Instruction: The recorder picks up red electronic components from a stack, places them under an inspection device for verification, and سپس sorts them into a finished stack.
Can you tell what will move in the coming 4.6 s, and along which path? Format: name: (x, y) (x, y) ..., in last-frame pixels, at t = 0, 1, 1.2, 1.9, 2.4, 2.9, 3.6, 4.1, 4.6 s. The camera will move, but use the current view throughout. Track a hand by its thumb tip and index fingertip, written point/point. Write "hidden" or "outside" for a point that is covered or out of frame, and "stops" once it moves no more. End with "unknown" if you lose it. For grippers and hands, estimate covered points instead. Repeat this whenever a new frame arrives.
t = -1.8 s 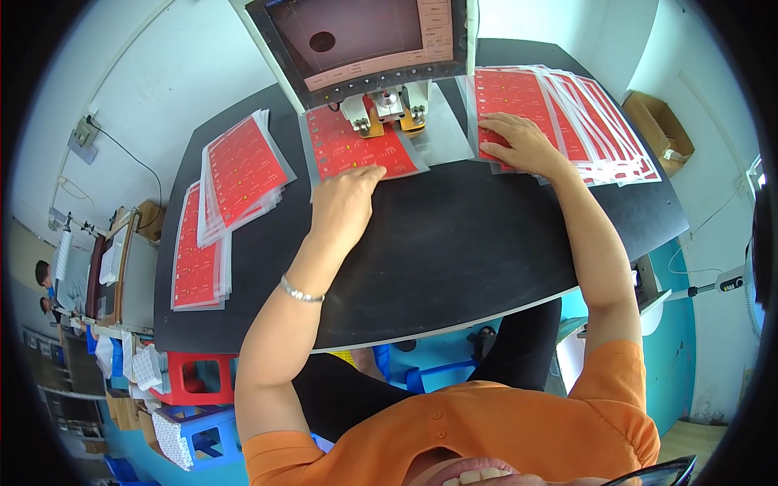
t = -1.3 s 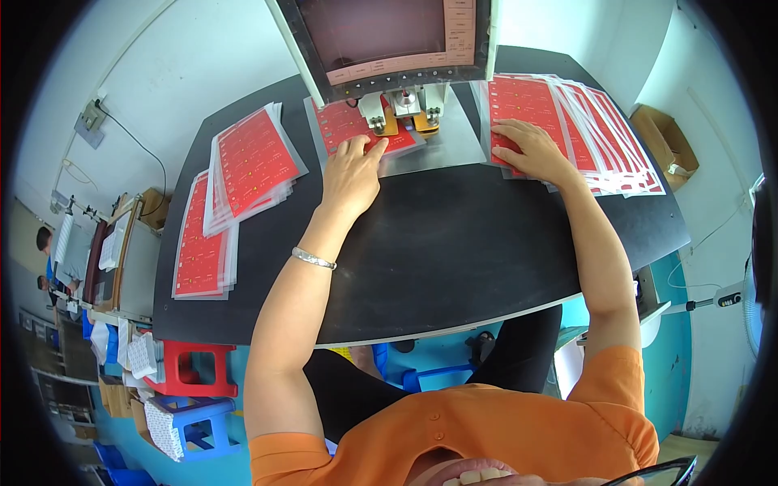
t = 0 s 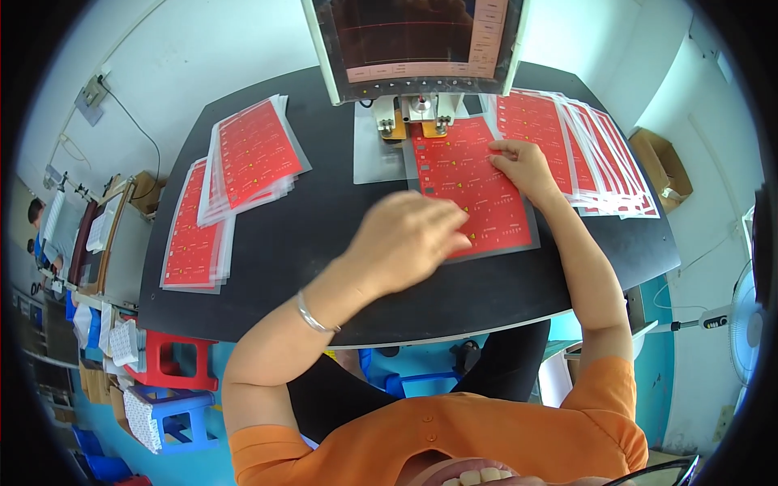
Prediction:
red printed film sheet: (470, 186) (478, 179) (458, 156) (463, 151) (471, 134) (470, 132) (521, 139) (539, 138) (539, 138)
red printed film sheet: (258, 152) (255, 141) (269, 141) (290, 159) (320, 163) (322, 165) (391, 194) (392, 191) (381, 159)
left hand: (464, 242)/(459, 220) (274, 149)/(271, 153) (302, 145)/(291, 151) (343, 164)/(342, 159) (380, 189)/(380, 176) (383, 188)/(380, 161) (442, 241)/(444, 213) (429, 235)/(434, 213) (425, 194)/(423, 169)
right hand: (491, 158)/(491, 147) (503, 161)/(497, 155) (496, 144)/(494, 135) (491, 152)/(487, 143) (493, 146)/(491, 133) (493, 141)/(492, 129) (503, 144)/(506, 126) (511, 159)/(511, 138) (510, 155)/(509, 137)

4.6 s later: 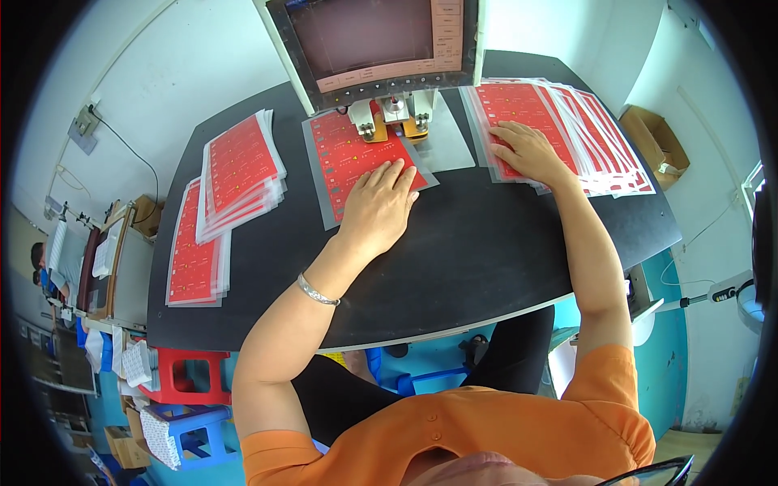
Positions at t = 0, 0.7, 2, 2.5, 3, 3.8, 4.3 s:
red printed film sheet: (362, 163) (366, 147) (377, 189) (445, 179) (451, 182) (428, 155) (425, 155)
left hand: (411, 193)/(407, 168) (376, 187)/(389, 179) (429, 223)/(428, 205) (280, 179)/(263, 159) (273, 164)/(261, 158) (279, 174)/(268, 172) (262, 164)/(263, 168)
right hand: (495, 145)/(493, 127) (497, 147)/(495, 128) (463, 145)/(456, 147) (485, 152)/(485, 140) (488, 151)/(485, 139) (478, 136)/(477, 127) (482, 139)/(478, 133)

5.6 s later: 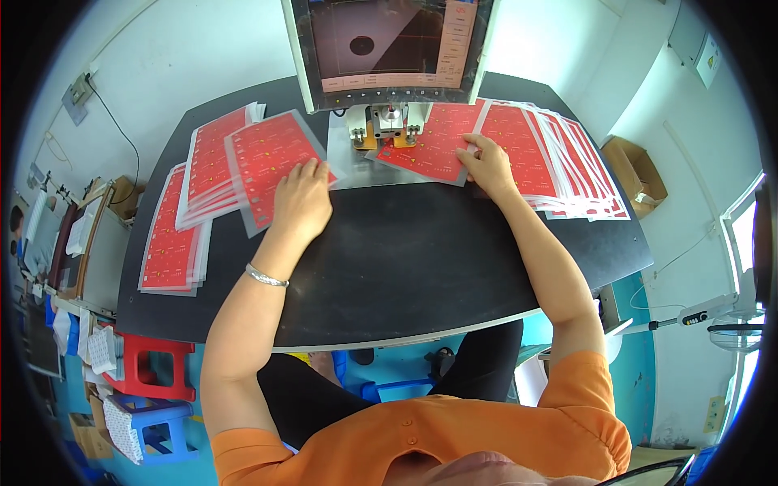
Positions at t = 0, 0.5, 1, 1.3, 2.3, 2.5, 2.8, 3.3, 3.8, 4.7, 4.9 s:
red printed film sheet: (435, 141) (502, 148) stops
red printed film sheet: (277, 166) (354, 199) (358, 199) (357, 188) (352, 159) (353, 154) (346, 140) (340, 134) stops
left hand: (318, 185)/(320, 162) (395, 243)/(402, 213) (406, 247)/(403, 213) (397, 232)/(398, 207) (382, 199)/(386, 180) (367, 199)/(377, 190) (356, 172)/(368, 159) (356, 168)/(368, 152) (365, 168)/(369, 158) (357, 168)/(365, 155) (356, 169)/(365, 155)
right hand: (458, 150)/(464, 140) (531, 148)/(532, 130) (467, 168)/(469, 149) (472, 169)/(474, 150) (474, 157)/(477, 137) (487, 159)/(488, 139) (482, 158)/(485, 139) (493, 148)/(489, 137) (453, 156)/(450, 153) stops

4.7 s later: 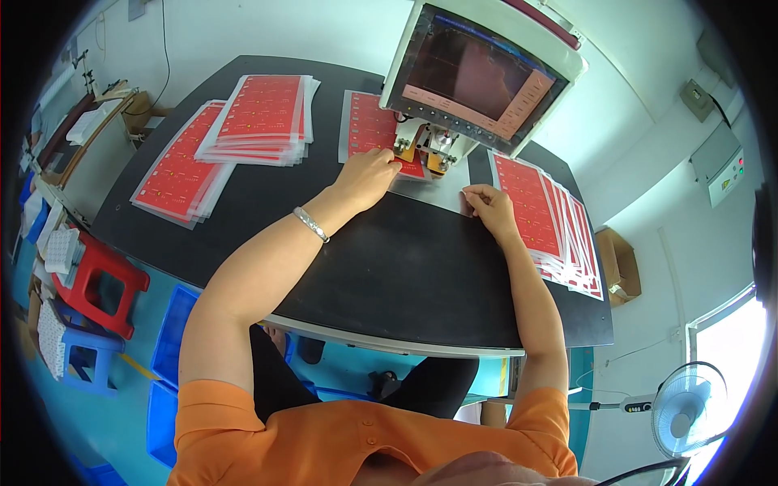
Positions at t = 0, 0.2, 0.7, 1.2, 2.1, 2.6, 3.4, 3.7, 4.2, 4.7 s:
red printed film sheet: (379, 136) (380, 135) (385, 138) (447, 215) (450, 217) (452, 221) (445, 197) (442, 196) (455, 187) (461, 183)
red printed film sheet: (263, 107) (263, 107) (263, 107) (263, 107) (263, 107) (263, 107) (265, 108) (263, 109) (260, 112) (318, 134)
left hand: (384, 173)/(395, 164) (383, 173)/(395, 164) (382, 171)/(387, 168) (389, 174)/(392, 153) (294, 135)/(290, 127) (303, 135)/(294, 129) (293, 118)/(284, 119) (289, 120)/(285, 123) (286, 95)/(277, 100) (359, 160)/(367, 144)
right hand: (468, 193)/(465, 190) (468, 192)/(466, 189) (471, 188)/(466, 188) (474, 201)/(476, 191) (478, 203)/(477, 192) (481, 206)/(478, 196) (478, 192)/(478, 184) (477, 190)/(478, 183) (472, 194)/(472, 184) (480, 192)/(484, 182)

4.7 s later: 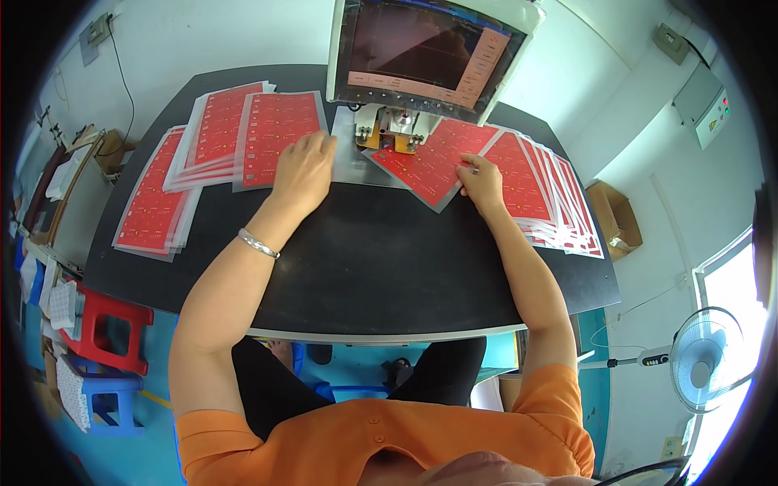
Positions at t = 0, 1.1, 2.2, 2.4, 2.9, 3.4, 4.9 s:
red printed film sheet: (436, 160) (491, 178) (513, 171) stops
red printed film sheet: (281, 139) (347, 187) (352, 160) (354, 158) (354, 150) (349, 130) (438, 205)
left hand: (326, 157)/(331, 140) (383, 236)/(392, 208) (392, 205)/(388, 180) (392, 202)/(389, 175) (343, 190)/(364, 184) (350, 168)/(361, 156) (327, 153)/(323, 131)
right hand: (458, 167)/(461, 156) (500, 172)/(506, 154) (483, 173)/(486, 159) (483, 174)/(487, 159) (483, 174)/(487, 160) (483, 174)/(487, 161) (454, 178)/(454, 166)

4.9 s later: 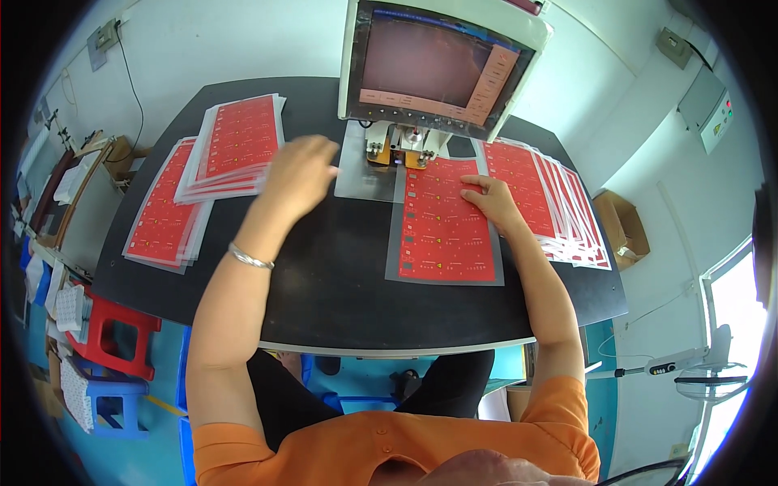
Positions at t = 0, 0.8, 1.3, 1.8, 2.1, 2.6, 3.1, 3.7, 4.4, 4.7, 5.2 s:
red printed film sheet: (446, 220) (439, 217) (425, 197) (427, 191) (426, 189) (446, 174) (447, 174) (507, 187) stops
red printed film sheet: (243, 136) (242, 136) (238, 137) (266, 139) (293, 164) (301, 168) (303, 170) (360, 209) (362, 209) (364, 203) (362, 173)
left hand: (336, 169)/(332, 147) (246, 144)/(243, 150) (250, 135)/(242, 143) (297, 133)/(281, 139) (334, 186)/(337, 175) (346, 201)/(348, 198) (350, 199)/(353, 181) (405, 264)/(411, 239) (401, 263)/(411, 239) (395, 254)/(404, 235) (402, 219)/(401, 193)
right hand: (462, 193)/(462, 181) (469, 199)/(465, 187) (461, 183)/(460, 171) (464, 178)/(464, 170) (457, 189)/(455, 181) (467, 182)/(470, 172) (470, 174)/(475, 164) (521, 187)/(526, 168) (486, 190)/(491, 174) stops

